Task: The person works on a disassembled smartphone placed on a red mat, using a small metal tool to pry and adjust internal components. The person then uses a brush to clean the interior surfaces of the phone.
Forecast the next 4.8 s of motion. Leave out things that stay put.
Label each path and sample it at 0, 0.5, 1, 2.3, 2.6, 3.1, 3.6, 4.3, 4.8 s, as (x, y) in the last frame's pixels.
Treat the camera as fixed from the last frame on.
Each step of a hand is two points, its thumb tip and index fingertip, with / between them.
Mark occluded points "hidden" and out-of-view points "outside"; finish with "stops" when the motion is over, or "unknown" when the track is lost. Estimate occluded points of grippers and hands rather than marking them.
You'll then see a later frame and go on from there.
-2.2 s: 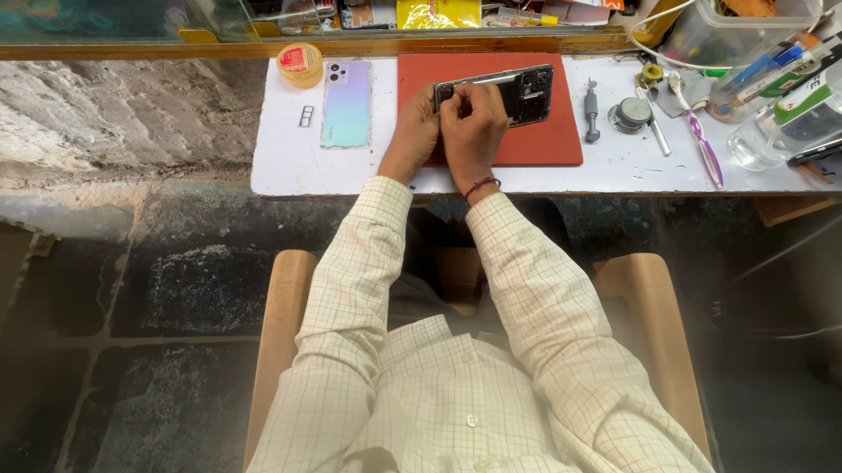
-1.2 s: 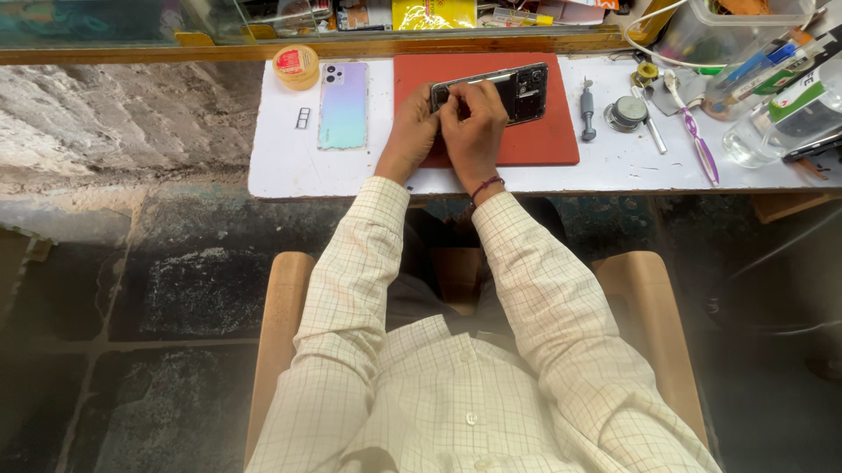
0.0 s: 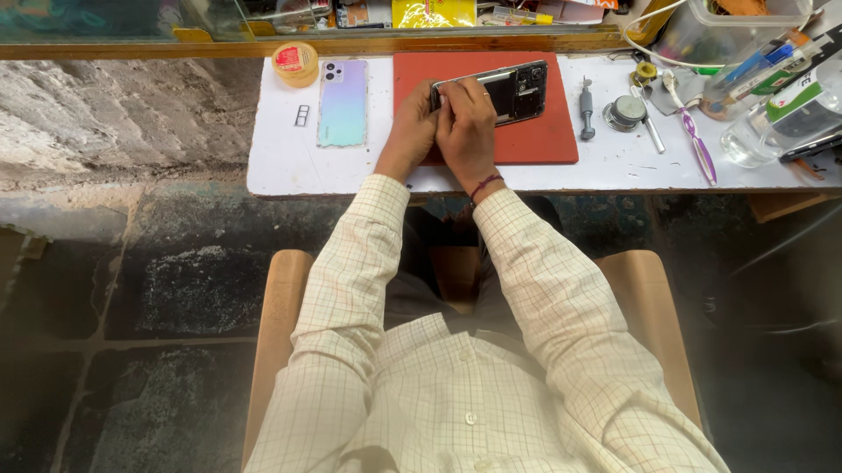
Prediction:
left hand: (449, 101)/(454, 86) (447, 105)/(453, 76) (438, 74)/(441, 74) (427, 69)/(436, 92) (412, 74)/(429, 68) (434, 76)/(431, 78) (427, 80)/(423, 75) (431, 78)/(433, 86) (327, 144)/(339, 158)
right hand: (446, 98)/(444, 90) (534, 71)/(537, 72) (533, 77)/(537, 79) stops

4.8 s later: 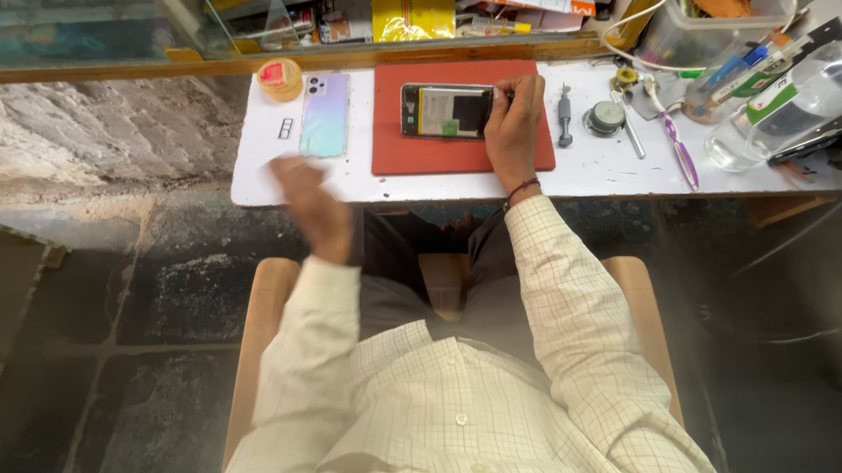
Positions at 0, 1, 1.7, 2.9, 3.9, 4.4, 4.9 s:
disassembled black smartphone: (460, 112) (458, 113) (459, 115) (454, 118) (592, 199) (568, 180) (451, 129)
left hand: (306, 157)/(318, 170) (401, 88)/(404, 86) (401, 98)/(404, 94) (398, 96)/(394, 98) (552, 166)/(550, 167) (535, 156)/(539, 150) (397, 104)/(396, 108)
right hand: (500, 90)/(505, 90) (499, 89)/(504, 93) (499, 91)/(504, 95) (496, 94)/(501, 97) (638, 205)/(642, 207) (611, 180)/(615, 175) (491, 108)/(499, 110)

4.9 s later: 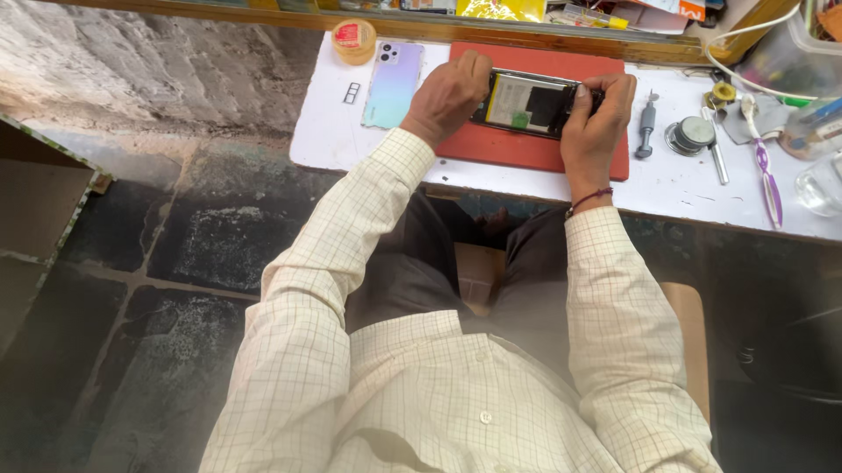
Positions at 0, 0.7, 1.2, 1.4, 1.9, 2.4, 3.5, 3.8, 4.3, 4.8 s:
left hand: (476, 69)/(475, 74) (474, 71)/(469, 71) (480, 60)/(479, 61) (480, 62)/(472, 65) (479, 54)/(470, 60) (469, 55)/(467, 66) (510, 94)/(507, 89) (508, 99)/(509, 84) (510, 102)/(511, 82) (502, 99)/(511, 79)
right hand: (582, 86)/(592, 90) (580, 79)/(587, 84) (579, 81)/(587, 84) (581, 79)/(588, 84) (580, 79)/(587, 82) (580, 79)/(588, 83) (593, 72)/(597, 77) (565, 84)/(566, 88) (530, 97)/(532, 97) (503, 99)/(505, 97)

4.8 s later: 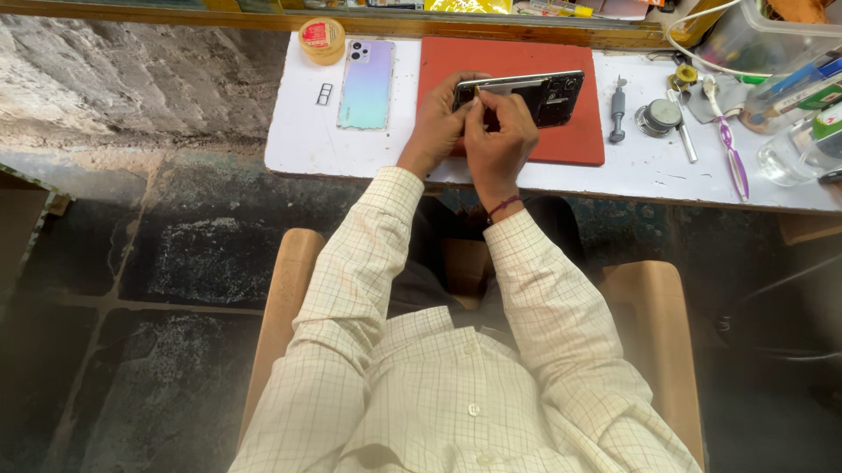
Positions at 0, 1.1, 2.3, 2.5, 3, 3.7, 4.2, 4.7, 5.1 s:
right hand: (479, 99)/(481, 96) (544, 92)/(544, 98) (514, 92)/(510, 103) (523, 90)/(520, 96) (499, 94)/(499, 97) (493, 94)/(491, 97) (475, 99)/(476, 96) (516, 89)/(513, 96) (490, 94)/(489, 100)

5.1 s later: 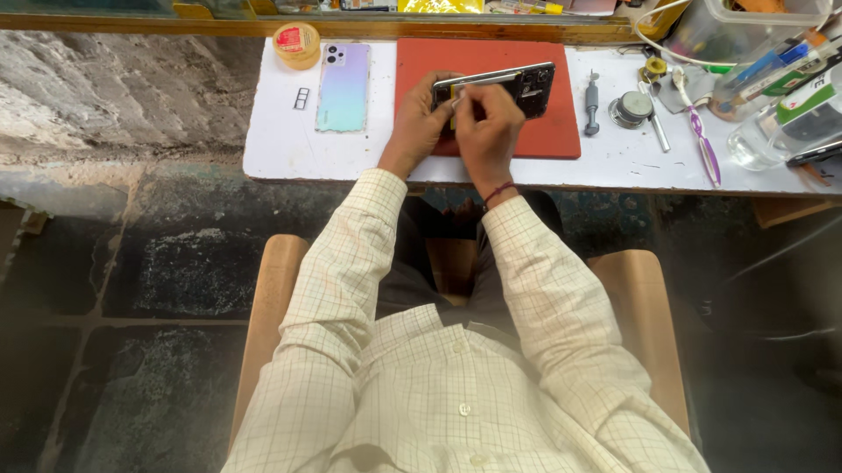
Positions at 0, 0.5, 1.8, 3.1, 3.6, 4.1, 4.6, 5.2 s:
right hand: (467, 91)/(466, 97) (475, 87)/(472, 95) (464, 94)/(465, 88) (456, 92)/(457, 95) (454, 94)/(455, 95) (449, 96)/(450, 95) (456, 90)/(453, 90) (493, 81)/(489, 87)

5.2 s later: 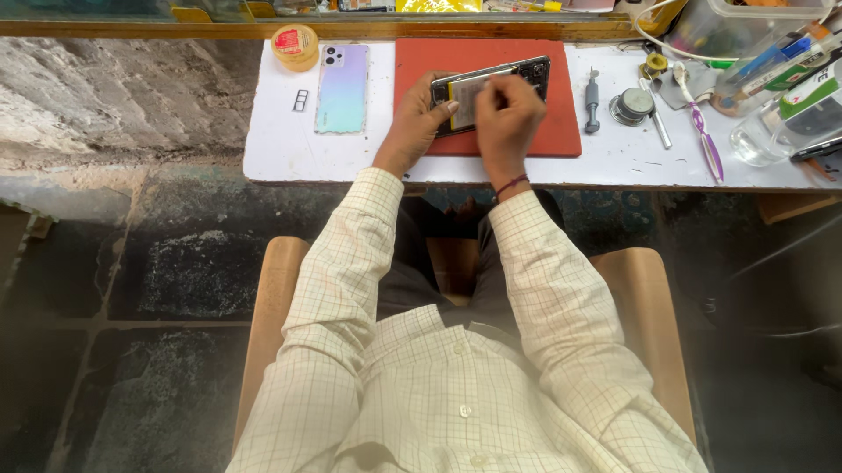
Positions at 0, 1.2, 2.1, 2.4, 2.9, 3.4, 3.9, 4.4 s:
right hand: (490, 80)/(486, 86) (514, 79)/(509, 86) (515, 79)/(512, 84) (516, 79)/(511, 84) (451, 96)/(451, 96) (495, 82)/(489, 92) (540, 70)/(535, 77) (527, 74)/(526, 80)

